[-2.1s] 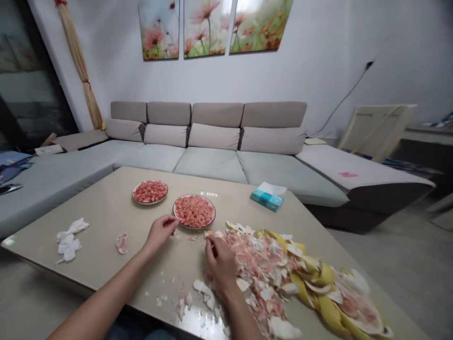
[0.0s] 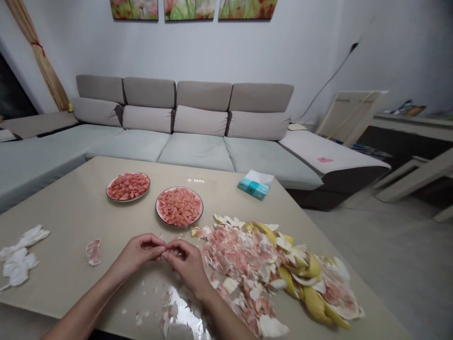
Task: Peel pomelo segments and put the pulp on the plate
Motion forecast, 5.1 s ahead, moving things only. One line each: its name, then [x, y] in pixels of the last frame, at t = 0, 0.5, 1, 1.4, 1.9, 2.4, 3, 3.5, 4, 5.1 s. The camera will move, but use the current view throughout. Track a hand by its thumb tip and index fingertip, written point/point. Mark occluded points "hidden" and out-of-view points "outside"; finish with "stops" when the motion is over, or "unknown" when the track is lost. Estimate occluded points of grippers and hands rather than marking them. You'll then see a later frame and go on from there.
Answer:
pink pomelo segment with white membrane: [93, 251] [93, 251] [93, 251] [93, 251] [93, 251] [93, 251] [93, 251] [125, 254] [160, 256] [167, 259]
left hand: [167, 248]/[165, 248] [164, 231]/[166, 232] [155, 199]/[162, 195] [151, 200]/[150, 196] [153, 210]/[153, 204] [143, 202]/[144, 201] [147, 208]/[149, 206] [106, 240]/[103, 239] [161, 258]/[160, 239] [171, 243]/[176, 237]
right hand: [164, 252]/[164, 250] [172, 242]/[172, 242] [184, 233]/[183, 232] [177, 202]/[173, 196] unknown

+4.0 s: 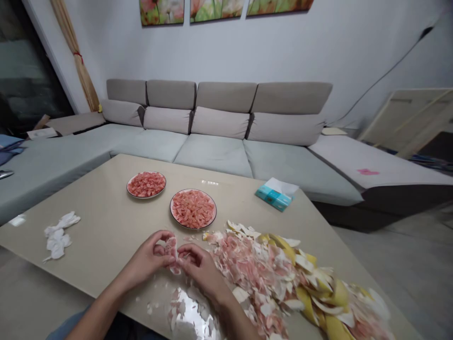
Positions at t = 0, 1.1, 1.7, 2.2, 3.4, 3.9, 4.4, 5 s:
pink pomelo segment with white membrane: [173, 254] [180, 258] [180, 262] [176, 263] [174, 243] [175, 247] [177, 243] [179, 253]
left hand: [175, 256]/[174, 238] [185, 244]/[190, 238] [188, 249]/[193, 245] [187, 251]/[189, 253] [178, 239]/[179, 242] [182, 252]/[180, 243] [185, 252]/[180, 247] [184, 258]/[189, 236]
right hand: [179, 257]/[178, 253] [188, 247]/[186, 254] [190, 254]/[194, 263] [193, 259]/[198, 263] [225, 238]/[230, 256] [189, 269]/[204, 283] [190, 253]/[187, 251] [189, 266]/[183, 269]

